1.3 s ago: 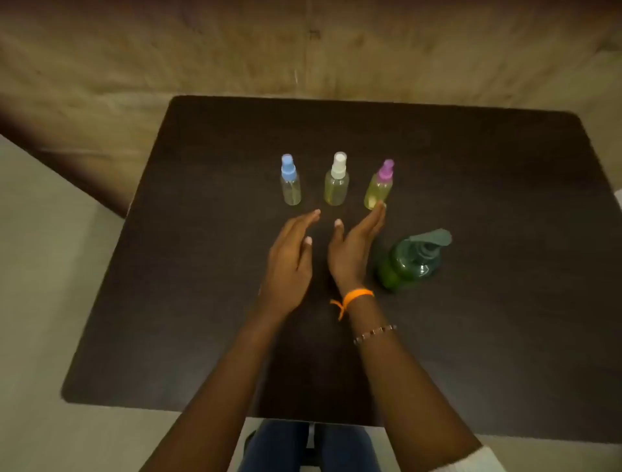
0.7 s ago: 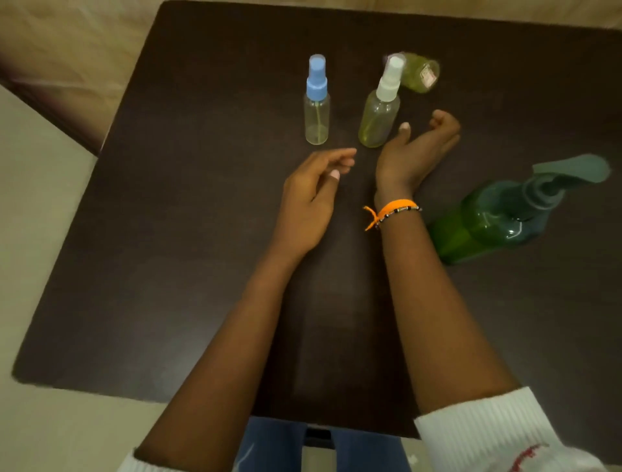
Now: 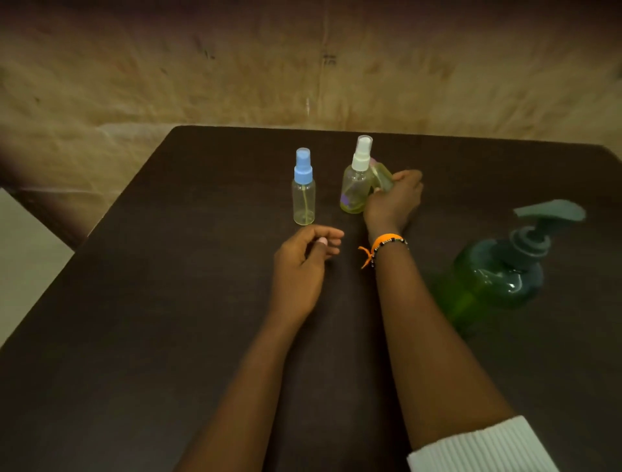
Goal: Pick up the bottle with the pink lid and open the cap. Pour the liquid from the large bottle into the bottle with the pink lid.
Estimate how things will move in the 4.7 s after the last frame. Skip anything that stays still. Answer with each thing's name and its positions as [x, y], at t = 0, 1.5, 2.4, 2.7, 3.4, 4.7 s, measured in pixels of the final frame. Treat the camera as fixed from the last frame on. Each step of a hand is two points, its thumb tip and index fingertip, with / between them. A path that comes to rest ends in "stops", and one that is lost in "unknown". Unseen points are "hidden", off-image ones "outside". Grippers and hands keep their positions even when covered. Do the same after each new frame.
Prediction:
small clear bottle with yellowish liquid: [382, 178] outside hidden hidden outside outside
pink spray cap with tube: hidden [390, 296] [404, 309] [405, 307] [608, 319] hidden
large green pump bottle: [494, 277] [494, 277] [494, 277] [494, 277] [494, 277] [482, 284]
left hand: [319, 239]/[343, 233] [386, 348]/[385, 305] [397, 363]/[396, 323] [394, 363]/[389, 332] [398, 353]/[390, 321] [413, 349]/[406, 315]
right hand: [382, 194]/[396, 177] [369, 308]/[382, 311] [385, 324]/[386, 304] [382, 318]/[404, 301] [596, 335]/outside [447, 282]/[504, 231]

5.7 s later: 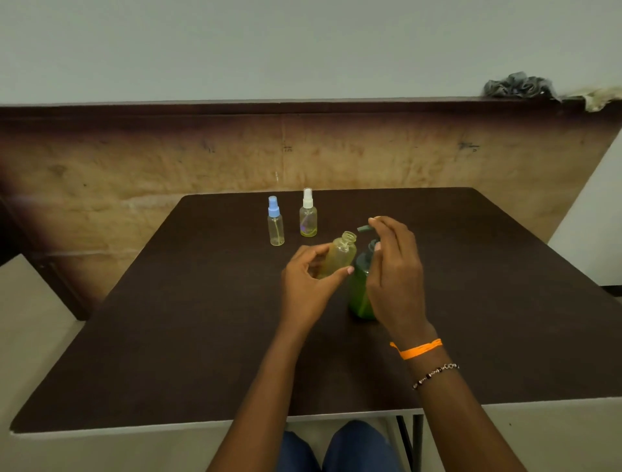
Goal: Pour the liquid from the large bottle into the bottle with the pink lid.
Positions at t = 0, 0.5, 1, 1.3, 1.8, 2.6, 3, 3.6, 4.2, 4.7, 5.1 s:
small clear bottle with yellowish liquid: [337, 257] [343, 253] [345, 256] [346, 256] [342, 253] [342, 252] [344, 246] stops
left hand: [352, 268]/[339, 241] [360, 264]/[345, 232] [362, 267]/[347, 234] [362, 267]/[347, 234] [355, 260]/[342, 238] [347, 269]/[336, 239] [347, 266]/[337, 234] [344, 262]/[333, 230] [343, 260]/[324, 235] stops
right hand: [383, 246]/[373, 220] [379, 255]/[374, 222] [380, 258]/[377, 224] [381, 256]/[377, 225] [386, 249]/[377, 224] [391, 250]/[379, 225] [398, 244]/[381, 218] [395, 245]/[378, 219] [397, 241]/[380, 221] [394, 242]/[379, 224] [387, 240]/[375, 222]

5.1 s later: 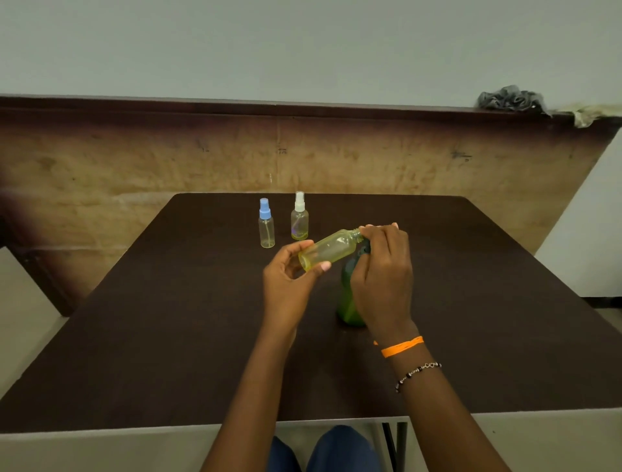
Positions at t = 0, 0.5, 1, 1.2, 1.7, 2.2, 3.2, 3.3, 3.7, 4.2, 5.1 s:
right hand: [375, 248]/[364, 229] [379, 243]/[365, 233] [376, 238]/[363, 231] [376, 247]/[364, 230] [385, 254]/[367, 228] [382, 253]/[368, 230] [374, 255]/[368, 227] [370, 257]/[369, 228] [374, 254]/[369, 228] [373, 255]/[368, 230] [369, 262]/[365, 231]

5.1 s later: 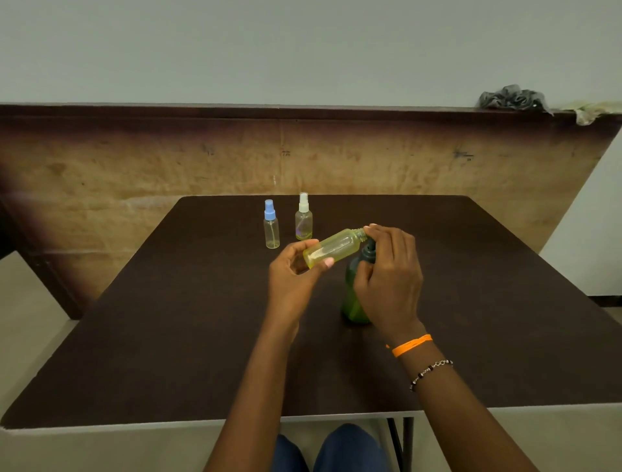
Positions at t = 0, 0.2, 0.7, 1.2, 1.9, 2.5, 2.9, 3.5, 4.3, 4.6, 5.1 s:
right hand: [372, 259]/[367, 230] [372, 254]/[368, 228] [370, 257]/[369, 227] [368, 258]/[370, 228] [368, 257]/[369, 226] [366, 258]/[369, 227] [362, 263]/[369, 230] [352, 264]/[368, 230] [375, 250]/[370, 229] [372, 252]/[367, 229] [372, 257]/[367, 231]

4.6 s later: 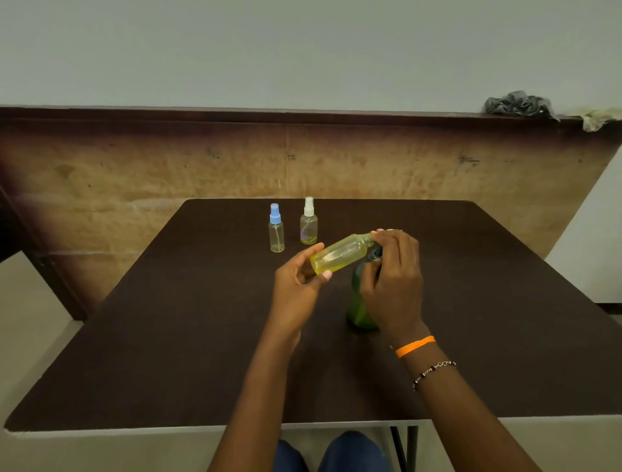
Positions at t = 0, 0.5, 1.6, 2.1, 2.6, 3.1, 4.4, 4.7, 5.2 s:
right hand: [379, 258]/[374, 235] [379, 263]/[375, 236] [374, 253]/[372, 234] [384, 260]/[377, 234] [387, 250]/[376, 234] [389, 255]/[376, 235] [384, 242]/[375, 238] [390, 253]/[374, 237] [388, 255]/[377, 235]

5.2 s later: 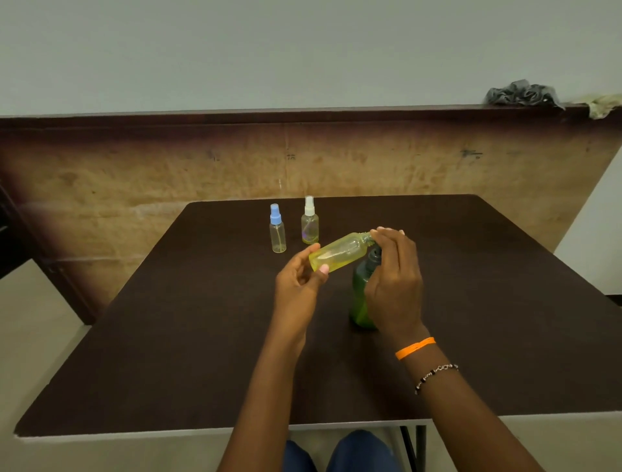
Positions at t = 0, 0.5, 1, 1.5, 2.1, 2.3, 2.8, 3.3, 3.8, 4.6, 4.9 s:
right hand: [388, 253]/[376, 233] [390, 245]/[379, 232] [388, 245]/[377, 231] [388, 241]/[375, 233] [385, 248]/[375, 236] [385, 254]/[374, 235] [383, 259]/[372, 235] [386, 259]/[374, 234] [383, 264]/[373, 233] [387, 252]/[373, 234] [387, 250]/[377, 234]

